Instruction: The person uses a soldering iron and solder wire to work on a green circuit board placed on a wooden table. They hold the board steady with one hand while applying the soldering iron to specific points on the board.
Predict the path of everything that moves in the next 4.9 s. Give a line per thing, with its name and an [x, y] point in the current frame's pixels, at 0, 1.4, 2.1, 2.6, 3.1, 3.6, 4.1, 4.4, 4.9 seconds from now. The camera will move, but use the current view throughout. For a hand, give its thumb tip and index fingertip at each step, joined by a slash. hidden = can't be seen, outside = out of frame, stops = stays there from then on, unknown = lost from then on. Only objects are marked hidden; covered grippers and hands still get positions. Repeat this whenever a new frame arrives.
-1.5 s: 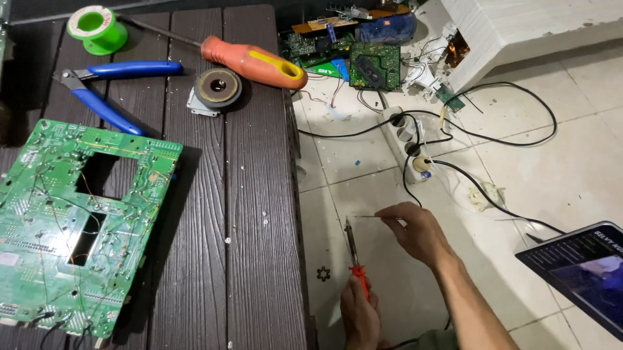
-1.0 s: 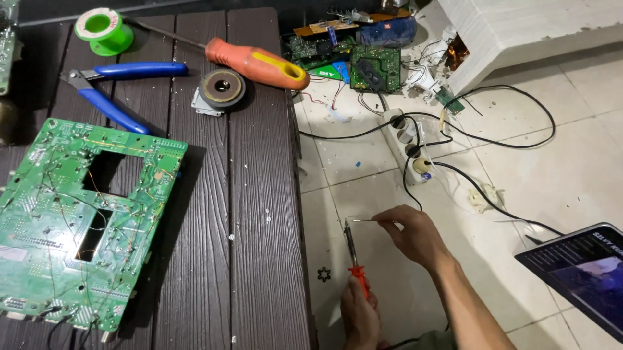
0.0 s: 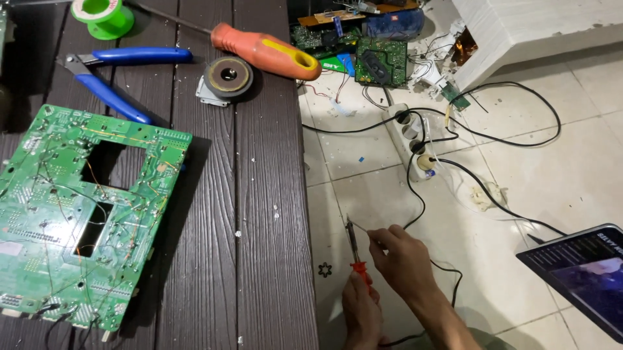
right hand: [372, 242]/[370, 237] [371, 237]/[370, 235] [370, 232]/[370, 234] [374, 237]/[374, 239] [378, 237]/[376, 240] [376, 229]/[373, 231] [379, 237]/[376, 235] [376, 234]/[374, 234] [381, 237]/[376, 235]

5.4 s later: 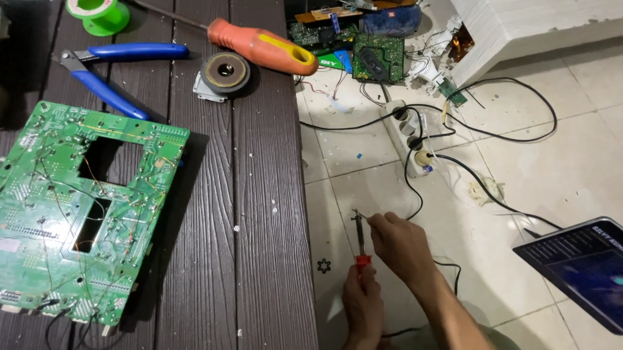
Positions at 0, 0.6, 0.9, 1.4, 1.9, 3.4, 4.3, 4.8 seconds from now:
small green-handled screwdriver: [375, 224] [378, 226] [378, 226] [377, 217] [376, 218] [414, 223] [393, 221] [390, 228]
left hand: [364, 267]/[376, 275] [362, 265]/[373, 274] [361, 264]/[373, 274] [361, 265]/[374, 275] [360, 265]/[373, 273] [369, 264]/[389, 277] [358, 264]/[376, 283] [359, 265]/[377, 281]
right hand: [375, 226]/[374, 226] [380, 231]/[375, 228] [379, 231]/[375, 229] [380, 223]/[376, 220] [379, 222]/[374, 221] [412, 228]/[411, 224] [393, 231]/[392, 221] [390, 236]/[390, 227]

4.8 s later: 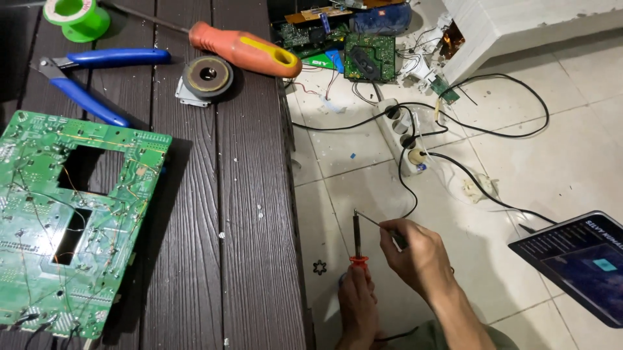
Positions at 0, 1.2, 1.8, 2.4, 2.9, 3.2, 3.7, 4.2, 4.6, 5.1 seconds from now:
right hand: [382, 235]/[383, 226] [378, 232]/[377, 223] [378, 223]/[377, 217] [389, 230]/[387, 224] [379, 235]/[379, 228] [376, 235]/[374, 228] [375, 234]/[374, 228] [376, 234]/[375, 228] [374, 229]/[371, 224] [375, 229]/[374, 224]

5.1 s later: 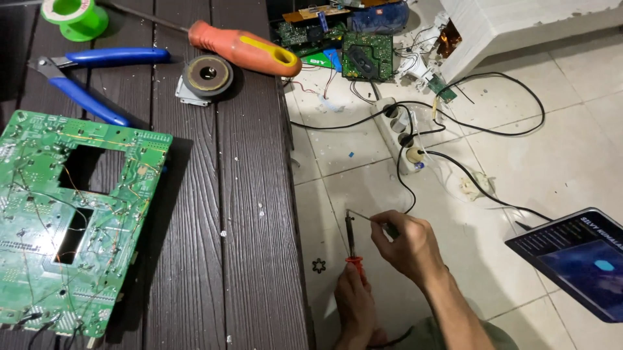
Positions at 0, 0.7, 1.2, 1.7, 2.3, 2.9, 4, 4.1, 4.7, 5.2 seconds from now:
small green-handled screwdriver: [374, 222] [373, 220] [375, 220] [382, 220] [382, 215] [381, 214] [385, 217] [383, 218] [385, 216] [379, 220]
left hand: [347, 261]/[367, 278] [346, 262]/[368, 274] [347, 261]/[367, 280] [358, 261]/[369, 276] [356, 261]/[368, 275] [351, 262]/[365, 280] [363, 263]/[367, 270] [365, 264]/[366, 269] [355, 261]/[367, 271] [341, 263]/[369, 278]
right hand: [374, 226]/[373, 221] [373, 225]/[373, 220] [374, 226]/[373, 220] [382, 226]/[381, 219] [382, 222]/[380, 216] [382, 219]/[379, 216] [382, 228]/[381, 218] [382, 223]/[379, 220] [387, 219]/[385, 217] [374, 223]/[374, 223]

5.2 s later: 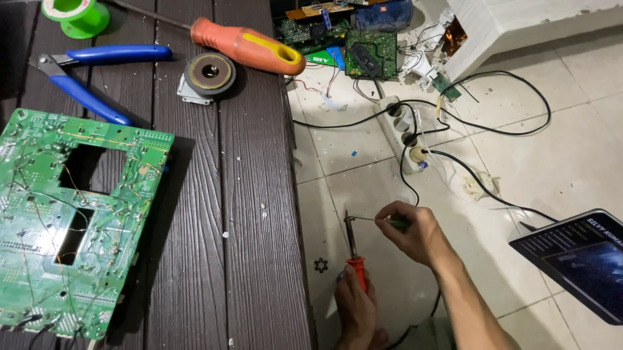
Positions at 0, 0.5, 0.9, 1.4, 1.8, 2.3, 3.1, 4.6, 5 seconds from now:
small green-handled screwdriver: [383, 221] [379, 213] [378, 216] [380, 215] [379, 210] [373, 217] [371, 212] [381, 211] [383, 218]
right hand: [378, 224]/[378, 224] [378, 217]/[379, 215] [376, 220]/[376, 218] [378, 219]/[377, 216] [379, 214]/[378, 211] [371, 220]/[370, 217] [369, 218]/[369, 213] [377, 214]/[378, 210] [379, 220]/[380, 218]

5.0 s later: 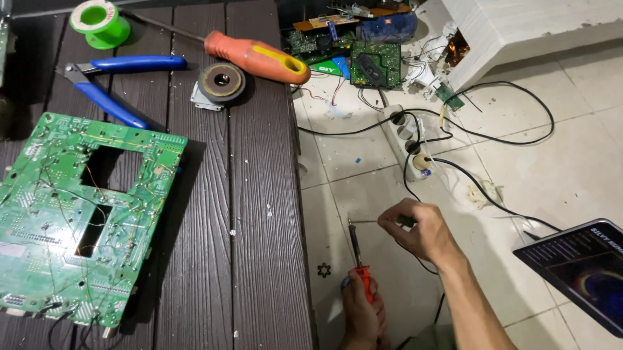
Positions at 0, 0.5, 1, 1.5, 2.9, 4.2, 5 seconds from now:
red-handled soldering iron: [361, 270] [360, 269] [362, 269] [360, 265] [360, 262] [349, 259] [481, 277]
small green-handled screwdriver: [384, 222] [384, 214] [386, 212] [386, 217] [391, 218] hidden [361, 296]
left hand: [348, 269]/[376, 294] [348, 270]/[373, 293] [352, 267]/[375, 294] [356, 265]/[372, 293] [370, 267]/[371, 270] [354, 266]/[364, 277] [508, 309]/[507, 316]
right hand: [380, 224]/[381, 222] [382, 220]/[384, 214] [381, 218]/[384, 212] [382, 222]/[382, 218] [388, 222]/[389, 219] [388, 229]/[380, 222] [456, 312]/[450, 297]

